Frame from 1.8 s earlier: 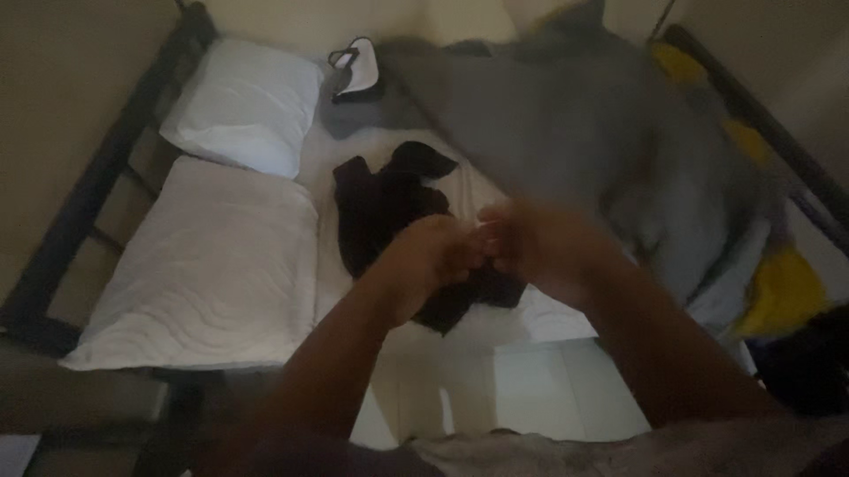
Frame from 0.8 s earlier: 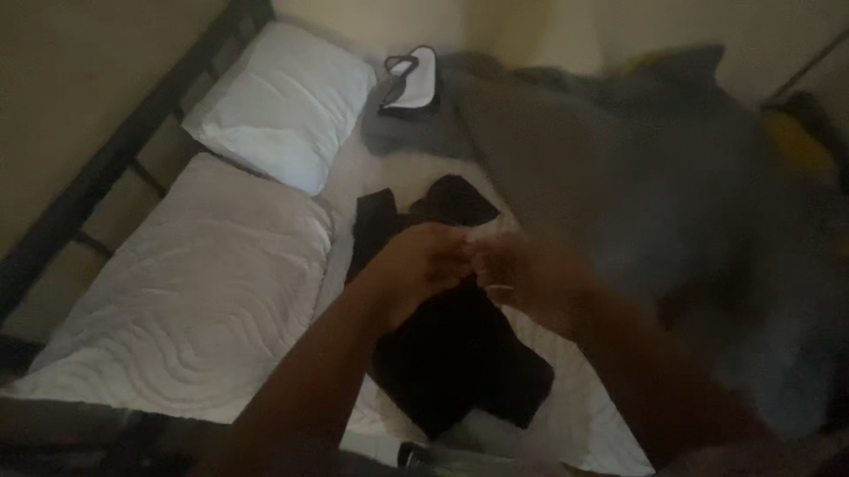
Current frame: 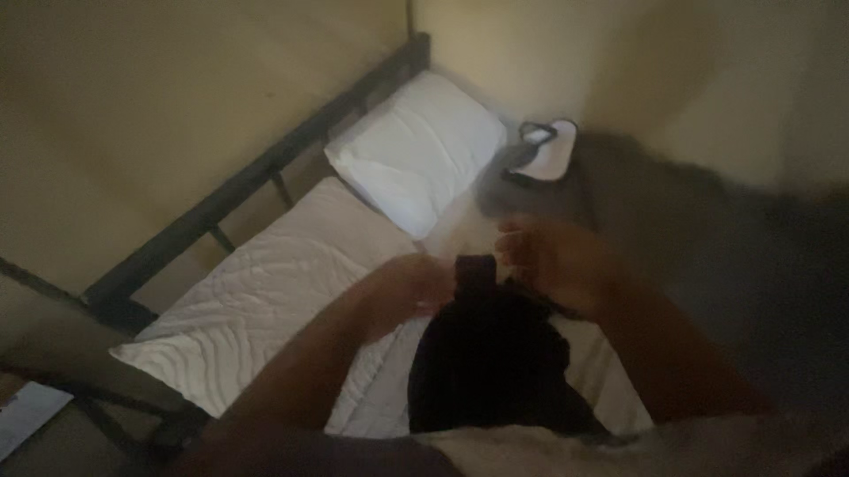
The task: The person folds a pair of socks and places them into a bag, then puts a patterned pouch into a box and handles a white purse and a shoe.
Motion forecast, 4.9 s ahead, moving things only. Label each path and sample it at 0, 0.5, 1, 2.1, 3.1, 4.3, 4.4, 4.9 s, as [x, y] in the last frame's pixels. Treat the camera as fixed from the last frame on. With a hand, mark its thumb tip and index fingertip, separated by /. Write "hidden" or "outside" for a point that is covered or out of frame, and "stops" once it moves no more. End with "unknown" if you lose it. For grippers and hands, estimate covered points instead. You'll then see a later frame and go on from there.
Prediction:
white purse with black strap: [545, 152] [545, 152] [545, 152] [492, 156] [299, 269] [157, 410] [151, 405] outside
left hand: [451, 279]/[460, 281] [461, 181]/[467, 193] [450, 188]/[463, 193] [419, 195]/[427, 199] [264, 273]/[234, 278] outside outside outside
right hand: [529, 225]/[509, 231] [567, 170]/[562, 177] [501, 201]/[499, 206] [462, 223]/[457, 231] [360, 288]/[359, 306] [185, 311]/[200, 292] [161, 304]/[177, 280] [6, 405]/[5, 379]

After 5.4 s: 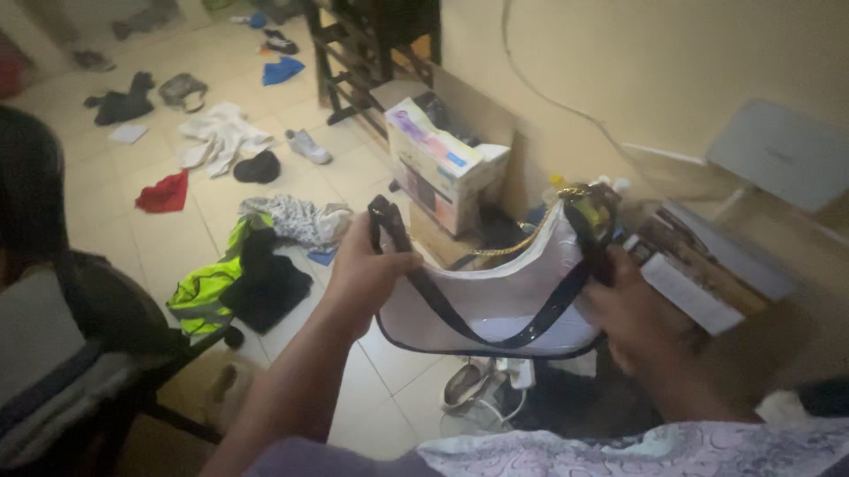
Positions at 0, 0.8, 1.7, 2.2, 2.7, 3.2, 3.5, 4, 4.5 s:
white purse with black strap: [488, 294] [342, 195] [353, 135] [383, 94] [423, 84] [442, 123] [445, 122] [445, 89] [426, 134]
left hand: [418, 261]/[402, 227] [268, 167]/[255, 145] [300, 95]/[297, 72] [348, 72]/[341, 62] [401, 75]/[400, 78] [400, 97]/[396, 104] [409, 139]/[411, 138] [428, 147]/[429, 141] [399, 142]/[404, 143]
right hand: [575, 280]/[582, 251] [415, 160]/[412, 142] [387, 115]/[404, 110] [411, 80]/[422, 74] [452, 91]/[466, 84] [470, 126]/[482, 130] [476, 127]/[487, 126] [481, 99]/[491, 98] [460, 133]/[475, 136]

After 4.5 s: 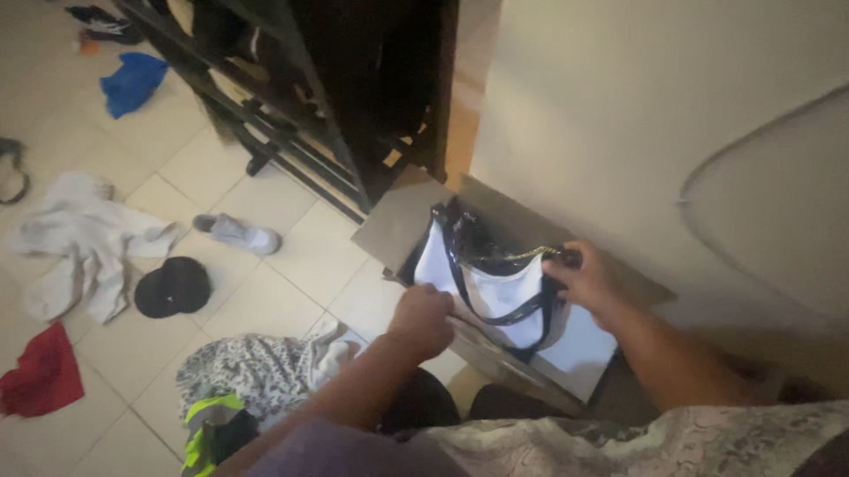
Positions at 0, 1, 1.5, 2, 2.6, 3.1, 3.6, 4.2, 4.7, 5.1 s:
white purse with black strap: [484, 285] [466, 247] stops
left hand: [443, 324]/[447, 313] [458, 313]/[454, 286] [471, 249]/[464, 238] [595, 378]/[581, 362] [510, 420]/[505, 417] outside/[409, 465] [465, 427]/[464, 424] [514, 381]/[514, 383] [597, 444]/[589, 435] [619, 442]/[625, 430]
right hand: [548, 267]/[563, 251] [519, 350]/[527, 338] [604, 453]/[604, 447] [617, 430]/[603, 429] [537, 411]/[525, 403] [558, 384]/[546, 385] [590, 445]/[588, 460] [582, 452]/[560, 453] [587, 476]/outside outside

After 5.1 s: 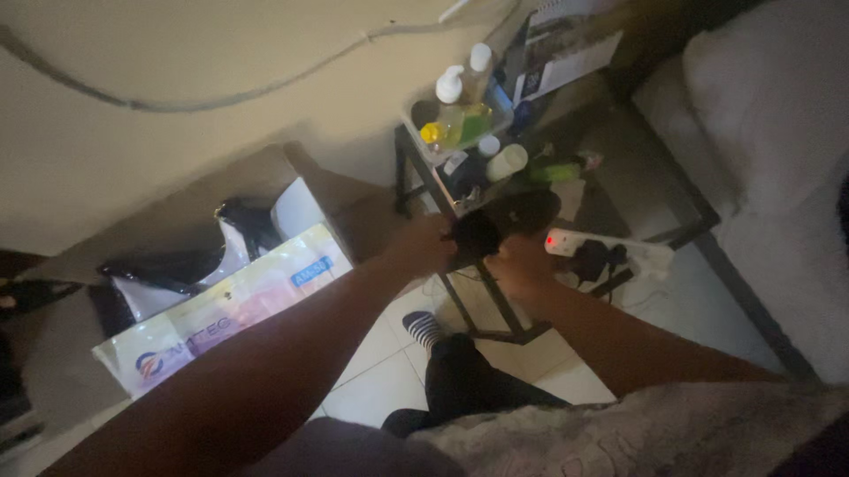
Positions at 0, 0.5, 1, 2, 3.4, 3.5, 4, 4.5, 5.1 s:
black loafer shoe: [504, 223] [504, 214] [509, 237] outside hidden hidden hidden hidden hidden
left hand: [450, 252]/[447, 241] [458, 243]/[443, 240] [441, 306]/[440, 292] outside unknown
right hand: [481, 264]/[492, 255] [491, 250]/[488, 266] [474, 269]/[475, 280] outside unknown

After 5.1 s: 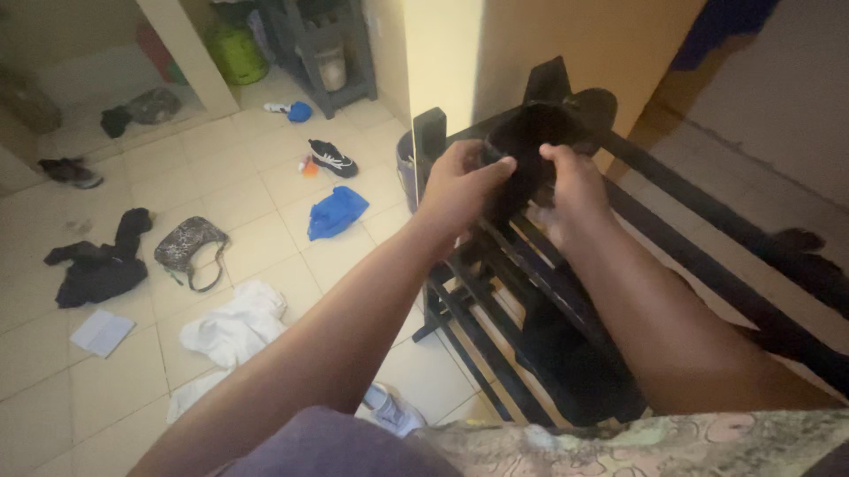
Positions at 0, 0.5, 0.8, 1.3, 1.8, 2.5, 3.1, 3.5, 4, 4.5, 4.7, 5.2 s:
black loafer shoe: [541, 146] [539, 141] [534, 134] [499, 134] hidden hidden hidden hidden hidden hidden hidden hidden
left hand: [508, 159]/[485, 144] [511, 170]/[483, 138] [498, 176]/[464, 152] [379, 222]/[394, 223] [135, 271]/[166, 268] [42, 256]/[72, 255] [90, 149]/[109, 153] [77, 106]/[94, 109] [29, 71]/[42, 73] [46, 37]/[60, 40] [54, 23]/[68, 26] outside
right hand: [544, 146]/[543, 148] [538, 139]/[550, 147] [544, 144]/[576, 141] [345, 195]/[343, 200] [154, 251]/[147, 278] [68, 246]/[62, 255] [101, 142]/[98, 150] [104, 101]/[102, 107] [95, 74]/[99, 76] [64, 37]/[62, 40] [68, 23]/[63, 25] outside

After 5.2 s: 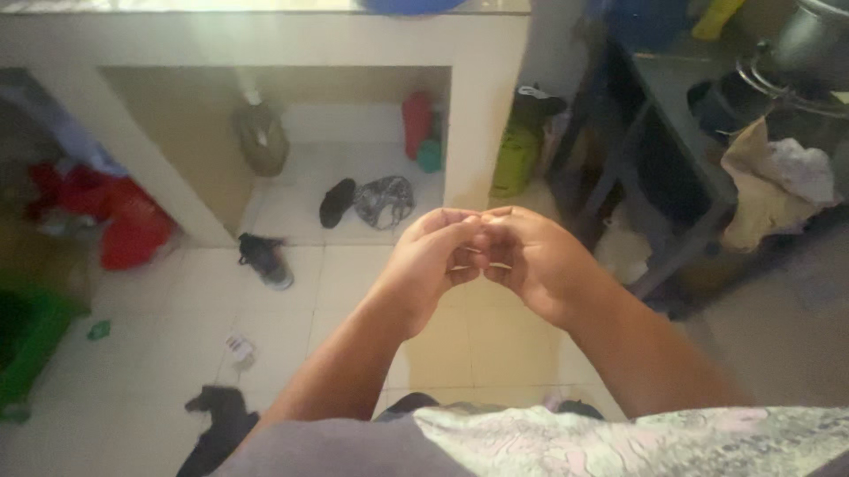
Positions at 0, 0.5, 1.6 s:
left hand: [474, 222]/[483, 224] [535, 176]/[541, 180] [770, 204]/[763, 209]
right hand: [498, 221]/[489, 222] [568, 187]/[561, 189] outside

